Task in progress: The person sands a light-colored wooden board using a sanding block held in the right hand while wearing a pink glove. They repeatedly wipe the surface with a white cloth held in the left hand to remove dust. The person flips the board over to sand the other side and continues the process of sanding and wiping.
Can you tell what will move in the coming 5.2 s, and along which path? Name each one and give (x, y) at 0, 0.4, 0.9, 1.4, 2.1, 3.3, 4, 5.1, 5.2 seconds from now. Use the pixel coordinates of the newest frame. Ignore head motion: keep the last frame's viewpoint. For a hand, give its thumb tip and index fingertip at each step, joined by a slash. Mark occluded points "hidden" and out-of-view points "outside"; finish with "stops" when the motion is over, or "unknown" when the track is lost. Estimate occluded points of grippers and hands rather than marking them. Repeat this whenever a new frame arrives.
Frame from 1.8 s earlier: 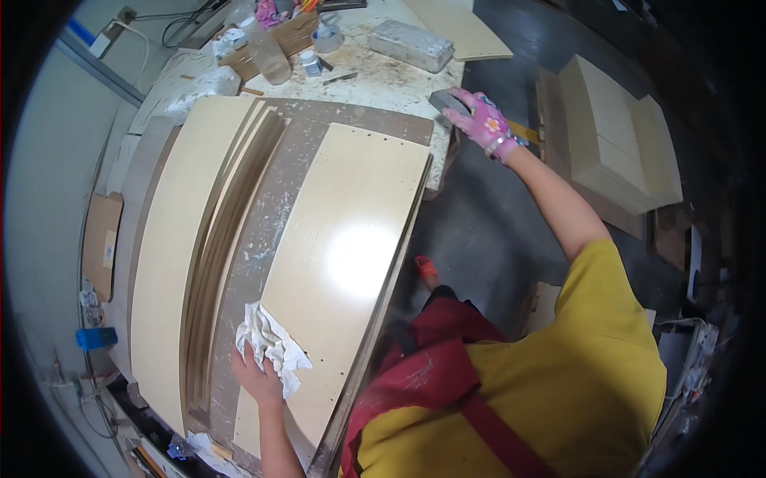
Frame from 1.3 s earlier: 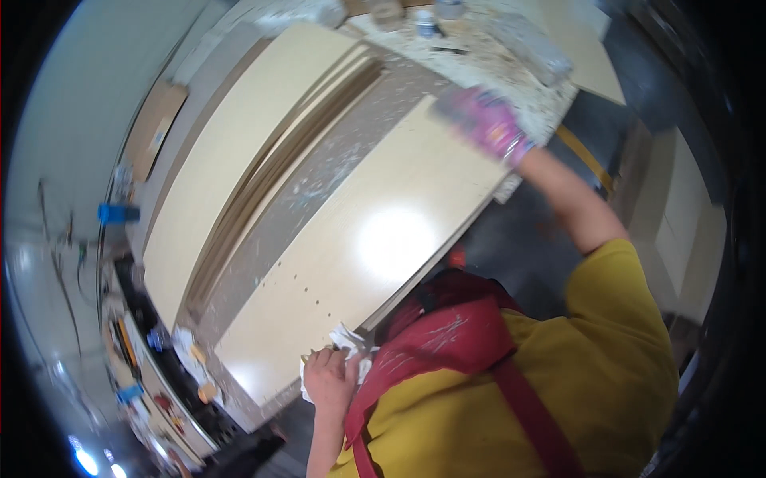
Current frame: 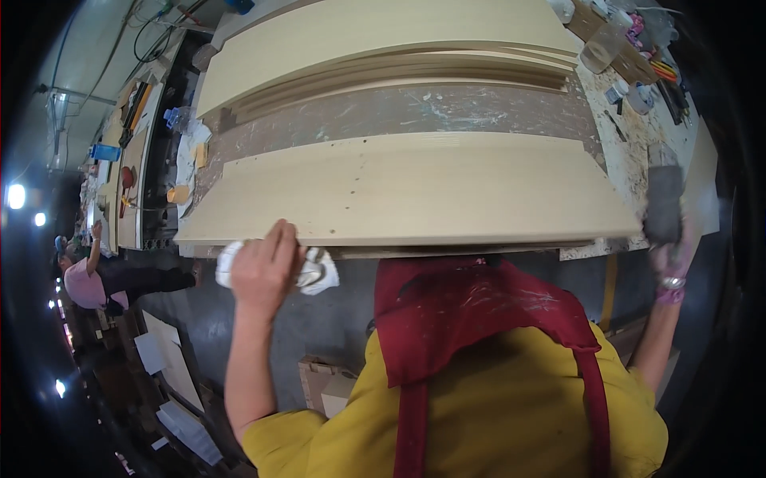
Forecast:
gray sanding block: (664, 203) (611, 123) (610, 168) (633, 205) (577, 169) (563, 116) (577, 177) (571, 114) (502, 101)
white cloth: (302, 268) (281, 138) (374, 127) (493, 178) (455, 127) (452, 124) (452, 124) (419, 202) (410, 206)
light wooden board: (401, 191) (423, 125) (424, 185) (412, 177) stops
left hand: (299, 246)/(288, 223) (289, 100)/(276, 95) (358, 92)/(359, 92) (480, 158)/(479, 146) (449, 122)/(439, 101) (444, 120)/(438, 102) (446, 117)/(438, 101) (403, 206)/(411, 178) (393, 214)/(401, 187)
right hand: (680, 212)/(665, 196) (624, 121)/(610, 110) (619, 168)/(616, 161) (639, 202)/(642, 202) (571, 179)/(585, 155) (558, 124)/(572, 101) (567, 193)/(579, 162) (565, 122)/(578, 105) (495, 119)/(503, 103)

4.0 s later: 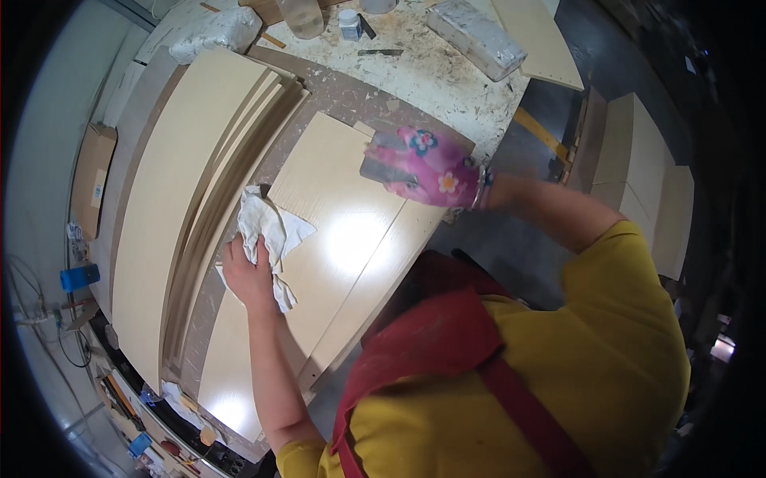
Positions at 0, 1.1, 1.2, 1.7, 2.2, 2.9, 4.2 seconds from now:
gray sanding block: (383, 160) (321, 118) (273, 176) (236, 260) (212, 336) (199, 410) (285, 391)
white cloth: (268, 237) (311, 318) (311, 325) (299, 361) (279, 374) (270, 374) (212, 374)
left hand: (259, 239)/(242, 235) (307, 330)/(287, 313) (309, 339)/(290, 323) (313, 374)/(289, 363) (292, 381)/(271, 370) (288, 381)/(261, 371) (202, 377)/(192, 367)
right hand: (391, 184)/(370, 147) (323, 134)/(319, 99) (284, 198)/(278, 173) (245, 266)/(236, 247) (223, 348)/(205, 320) (207, 411)/(191, 407) (311, 401)/(277, 390)

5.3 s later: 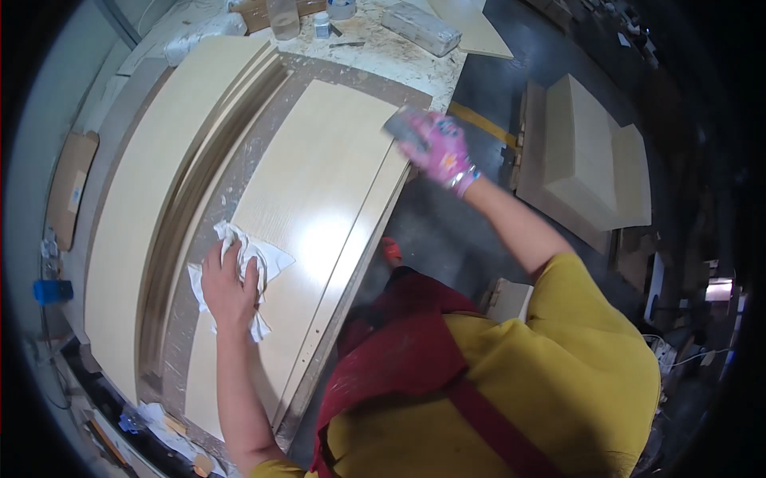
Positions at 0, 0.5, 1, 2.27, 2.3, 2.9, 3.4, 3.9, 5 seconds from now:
gray sanding block: (405, 127) (433, 68) (364, 233) (182, 204) (182, 199) (302, 127) (333, 125) (325, 125) (345, 114)
white cloth: (248, 265) (209, 320) (223, 329) (73, 282) (78, 276) (190, 299) (265, 366) (288, 246) outside
light wooden board: (293, 239) (293, 239) (280, 242) (148, 193) (148, 191) (148, 199) stops
left hand: (247, 262)/(237, 247) (202, 303)/(180, 292) (221, 299)/(201, 291) (66, 240)/(64, 241) (69, 237)/(67, 239) (169, 299)/(162, 291) (253, 367)/(235, 374) (298, 244)/(268, 247) outside
right hand: (402, 147)/(400, 118) (434, 70)/(435, 62) (361, 220)/(352, 233) (179, 175)/(168, 198) (175, 170)/(164, 194) (312, 101)/(288, 126) (343, 98)/(314, 130) (333, 100)/(308, 131) (351, 98)/(319, 118)

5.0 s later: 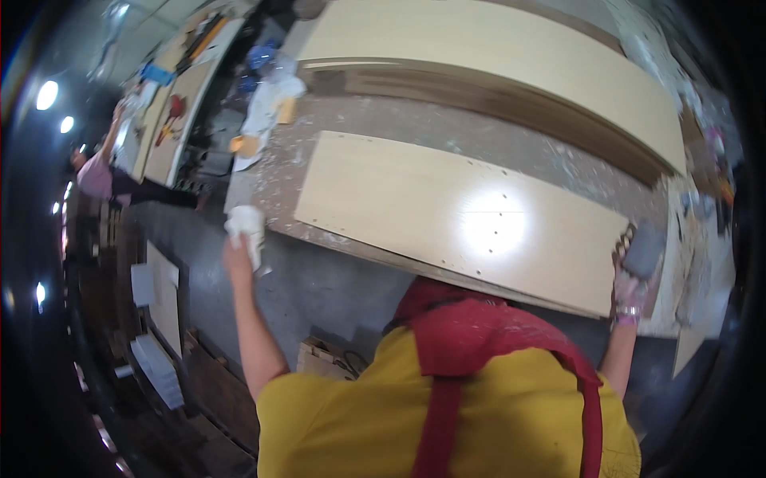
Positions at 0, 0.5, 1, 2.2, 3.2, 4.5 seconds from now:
gray sanding block: (643, 251) (660, 332) (638, 397) (647, 323) (650, 249) (649, 259)
white cloth: (245, 229) (539, 198) (646, 299) (580, 230) (568, 217) (562, 207)
left hand: (240, 234)/(231, 235) (532, 221)/(541, 198) (651, 282)/(646, 278) (579, 228)/(588, 201) (564, 220)/(575, 193) (560, 207)/(563, 185)
right hand: (655, 254)/(637, 227) (670, 350)/(668, 319) (642, 413)/(646, 392) (639, 332)/(658, 315) (643, 255)/(657, 238) (644, 263)/(661, 244)

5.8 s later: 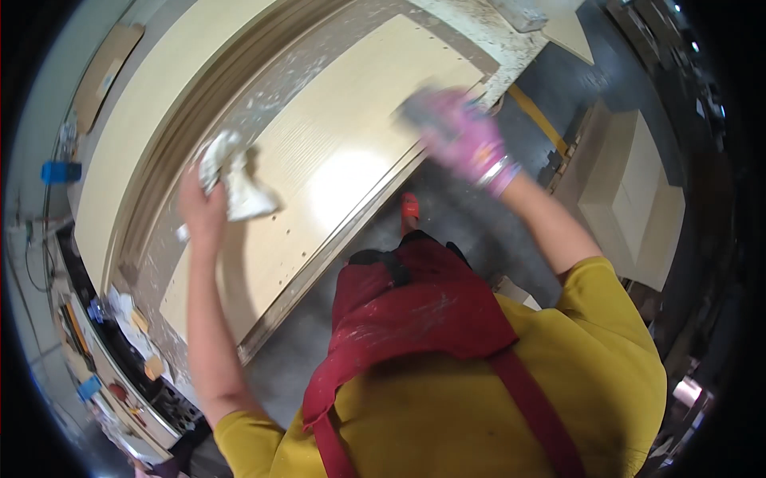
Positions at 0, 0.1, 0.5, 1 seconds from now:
gray sanding block: (421, 112) (452, 102) (341, 209) hidden
white cloth: (235, 179) (191, 240) (181, 281) (192, 286)
left hand: (212, 185)/(205, 159) (184, 243)/(177, 228) (179, 291)/(167, 277) (190, 291)/(167, 272)
right hand: (422, 146)/(418, 113) (430, 131)/(429, 101) (356, 249)/(335, 213) (231, 384)/(215, 379)

